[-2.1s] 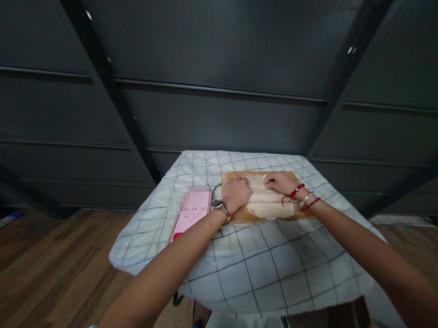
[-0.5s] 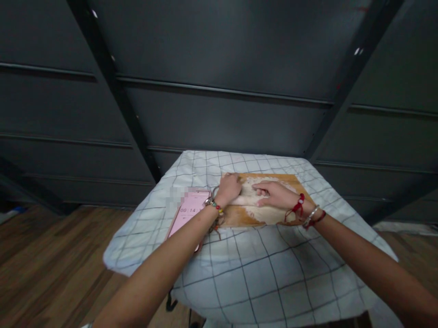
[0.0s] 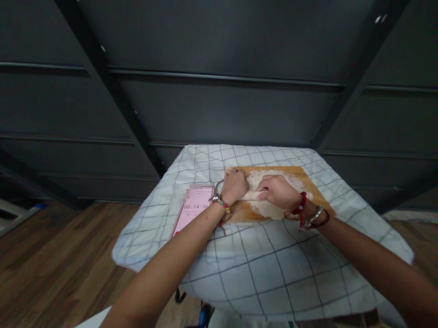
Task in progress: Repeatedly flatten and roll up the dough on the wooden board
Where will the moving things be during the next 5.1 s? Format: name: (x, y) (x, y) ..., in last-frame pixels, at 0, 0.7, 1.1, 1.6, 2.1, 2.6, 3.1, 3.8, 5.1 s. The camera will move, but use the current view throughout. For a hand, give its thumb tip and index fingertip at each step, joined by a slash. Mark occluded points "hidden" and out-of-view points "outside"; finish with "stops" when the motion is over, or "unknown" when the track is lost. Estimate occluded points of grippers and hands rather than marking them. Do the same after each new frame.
right hand: (257, 196)/(256, 195) (258, 195)/(258, 197) (259, 199)/(261, 202) (256, 199)/(256, 198) (258, 202)/(258, 199) (260, 196)/(258, 198) (256, 199)/(258, 197) (260, 198)/(258, 195) (272, 181)/(273, 160)

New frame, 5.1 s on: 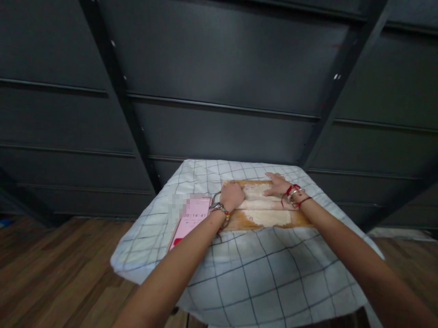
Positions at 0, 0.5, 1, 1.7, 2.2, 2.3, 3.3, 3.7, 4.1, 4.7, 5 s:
left hand: (239, 192)/(239, 193) (239, 193)/(239, 193) (239, 193)/(239, 193) (239, 193)/(239, 194) (242, 190)/(241, 186) (242, 189)/(241, 185) (242, 194)/(245, 186) stops
right hand: (264, 194)/(264, 176) (263, 186)/(264, 187) (268, 196)/(263, 199) (272, 194)/(266, 199) (272, 198)/(273, 200) (273, 193)/(273, 196) (273, 194)/(274, 195) (272, 202)/(277, 202) (272, 197)/(278, 199) (272, 199)/(276, 201) (270, 193)/(277, 203)

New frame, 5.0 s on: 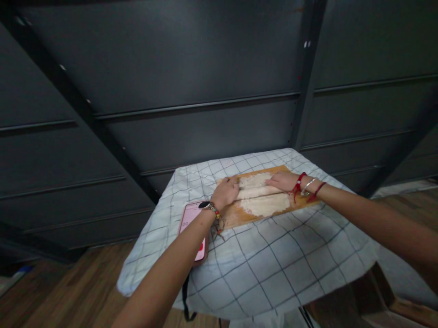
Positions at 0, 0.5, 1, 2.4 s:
light wooden rolling pin: (255, 192) (257, 197) (258, 197) (260, 202)
left hand: (236, 185)/(238, 183) (239, 188)/(242, 180) (242, 189)/(245, 179) (246, 196)/(247, 182)
right hand: (263, 181)/(273, 189) (271, 188)/(277, 191) (269, 187)/(262, 178) (271, 203)/(261, 192)

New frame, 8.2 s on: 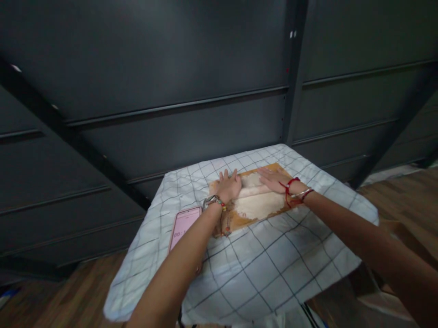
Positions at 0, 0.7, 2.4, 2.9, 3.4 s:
light wooden rolling pin: (253, 191) (253, 214) (247, 183) stops
left hand: (242, 183)/(240, 174) (245, 231)/(247, 206) (235, 175)/(232, 165) (233, 167)/(230, 159) (233, 168)/(230, 161)

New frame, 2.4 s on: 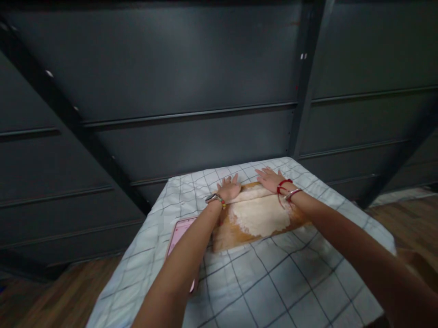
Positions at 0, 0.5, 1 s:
left hand: (241, 186)/(237, 175) (238, 177)/(236, 169) (238, 179)/(236, 171)
right hand: (257, 189)/(255, 180) (257, 175)/(254, 169) (256, 174)/(253, 169)

